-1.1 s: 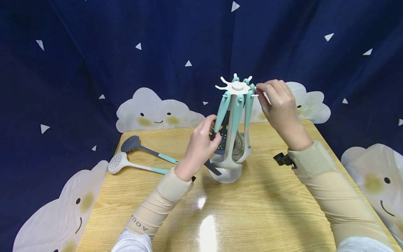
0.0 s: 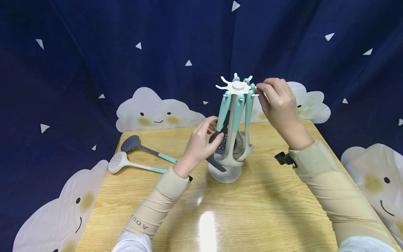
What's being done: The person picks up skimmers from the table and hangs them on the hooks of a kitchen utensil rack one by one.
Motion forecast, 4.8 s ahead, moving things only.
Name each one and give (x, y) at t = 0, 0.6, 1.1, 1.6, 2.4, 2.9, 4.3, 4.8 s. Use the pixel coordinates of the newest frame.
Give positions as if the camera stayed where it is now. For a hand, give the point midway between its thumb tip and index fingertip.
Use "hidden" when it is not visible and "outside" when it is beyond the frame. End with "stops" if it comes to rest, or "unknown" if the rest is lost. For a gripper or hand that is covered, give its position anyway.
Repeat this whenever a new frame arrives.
white skimmer with teal handle: (139, 166) (139, 166) (139, 166) (139, 166) (138, 165) (139, 165) (155, 157) (170, 144)
left hand: (221, 126) (198, 128) (180, 147) (164, 168) (162, 171) (163, 171) (171, 153) (183, 138)

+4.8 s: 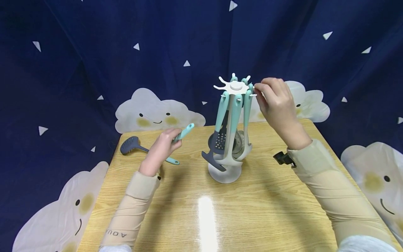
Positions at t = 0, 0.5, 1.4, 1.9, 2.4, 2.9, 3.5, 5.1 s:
white skimmer with teal handle: (167, 146) (180, 135) (193, 123) (199, 125) (204, 126) (207, 126) stops
left hand: (182, 138) (190, 124) (204, 108) (210, 111) (214, 110) (217, 109) (217, 109) (205, 151)

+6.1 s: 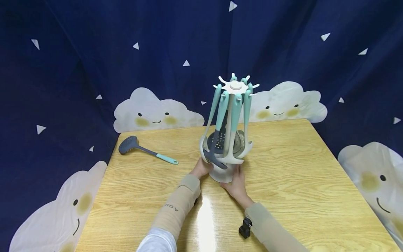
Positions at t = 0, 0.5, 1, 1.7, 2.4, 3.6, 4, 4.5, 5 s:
dark gray skimmer with teal handle: (217, 133) (217, 133) (218, 134) (221, 135) (224, 136) (229, 137) stops
white skimmer with teal handle: (209, 124) (209, 124) (209, 125) (209, 128) (211, 130) (214, 132) stops
left hand: (212, 161) (214, 163) (213, 163) (214, 165) (213, 165) (217, 167) (216, 169) (215, 171) (212, 174)

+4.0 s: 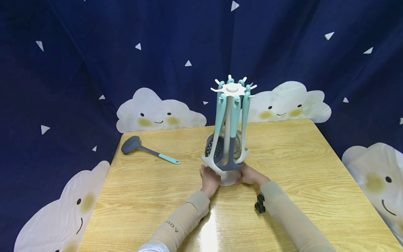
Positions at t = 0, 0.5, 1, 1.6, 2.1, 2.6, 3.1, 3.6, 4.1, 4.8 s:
left hand: (218, 170) (217, 172) (214, 174) (188, 152) (177, 152) (172, 156) (171, 158) (170, 158) (170, 159) (169, 151)
right hand: (234, 171) (235, 171) (239, 169) (275, 123) (271, 98) (260, 86) (257, 87) stops

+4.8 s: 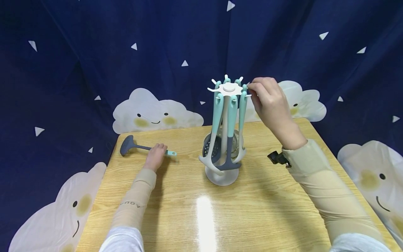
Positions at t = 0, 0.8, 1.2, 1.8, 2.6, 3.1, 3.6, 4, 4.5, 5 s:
dark gray skimmer with teal handle: (147, 148) (156, 139) (168, 137) (181, 130) (191, 123) (191, 124) (196, 125) (201, 126) (204, 126) hidden
left hand: (167, 152) (171, 134) (178, 130) (187, 117) (199, 106) (202, 107) (207, 110) (210, 111) (212, 110) unknown

